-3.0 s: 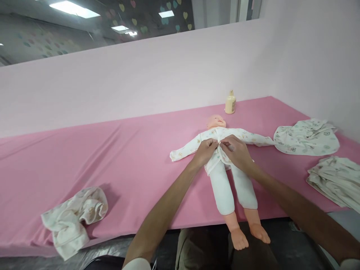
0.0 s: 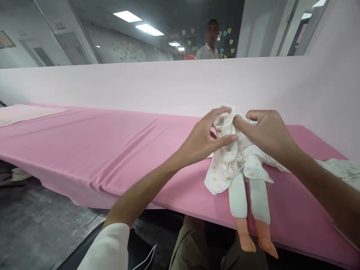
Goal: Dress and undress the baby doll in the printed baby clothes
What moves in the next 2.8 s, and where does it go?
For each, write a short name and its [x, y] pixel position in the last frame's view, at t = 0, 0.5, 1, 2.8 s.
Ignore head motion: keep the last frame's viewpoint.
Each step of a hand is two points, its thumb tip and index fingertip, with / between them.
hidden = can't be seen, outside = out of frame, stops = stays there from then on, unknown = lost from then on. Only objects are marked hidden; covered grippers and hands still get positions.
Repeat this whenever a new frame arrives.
printed white baby pants: [226, 154] [221, 151] [239, 142] [251, 160]
left hand: [233, 134]/[228, 118] [203, 118]/[204, 124] unknown
right hand: [235, 119]/[246, 133] [248, 152]/[254, 146] [283, 100]/[284, 105] unknown

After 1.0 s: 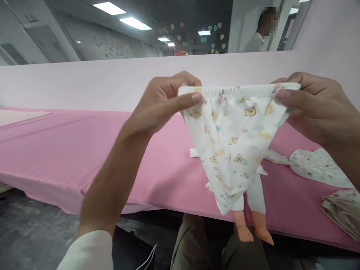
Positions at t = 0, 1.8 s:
printed white baby pants: [232, 139] [244, 155]

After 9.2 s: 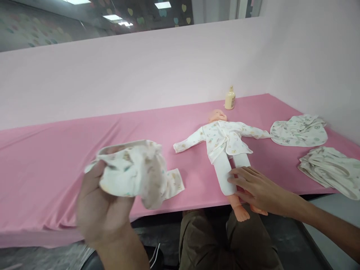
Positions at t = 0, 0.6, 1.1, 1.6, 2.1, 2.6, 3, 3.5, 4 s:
printed white baby pants: [138, 173] [192, 189] [194, 195] [198, 220] [196, 215] [187, 209] [192, 206] [195, 204] [196, 189]
baby doll in printed top: [228, 152] [228, 152] [225, 148] [220, 153] stops
left hand: [103, 162]/[107, 152] [190, 181]/[193, 175] [193, 188]/[195, 179] [195, 207]/[199, 189] [196, 202]/[200, 187] [200, 202]/[206, 188] [207, 209]/[211, 197] [210, 218]/[215, 206] [201, 195]/[192, 181]

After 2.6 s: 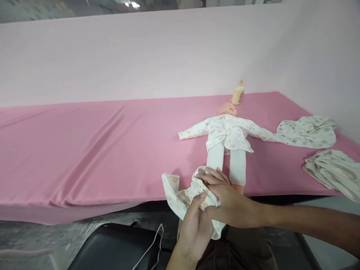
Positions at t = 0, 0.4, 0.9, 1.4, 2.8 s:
printed white baby pants: [191, 197] [197, 194] [200, 192] [201, 178] [210, 182]
left hand: [205, 191]/[210, 179] [212, 198]/[217, 187] [216, 206]/[219, 196] [206, 184]/[197, 171] [204, 206]/[205, 212]
right hand: [209, 211]/[195, 198] [218, 198]/[218, 199] [222, 191]/[221, 189] [214, 168]/[220, 169] [211, 156]/[222, 164]

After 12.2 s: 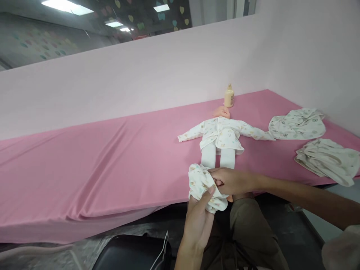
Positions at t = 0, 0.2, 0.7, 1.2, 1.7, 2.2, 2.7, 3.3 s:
printed white baby pants: [205, 187] [204, 188] [203, 191] [211, 195] [212, 197] [214, 197] [213, 192] [211, 190]
left hand: [213, 187]/[203, 171] [214, 186]/[208, 173] [207, 189]/[207, 180] [216, 190]/[207, 175] [220, 195]/[208, 178] [227, 195]/[216, 178] [227, 188]/[211, 174] [223, 182]/[216, 170]
right hand: [217, 190]/[218, 190] [217, 187]/[216, 186] [231, 193]/[222, 188] [226, 181]/[217, 171] [226, 184]/[215, 182] [231, 186]/[219, 188] unknown

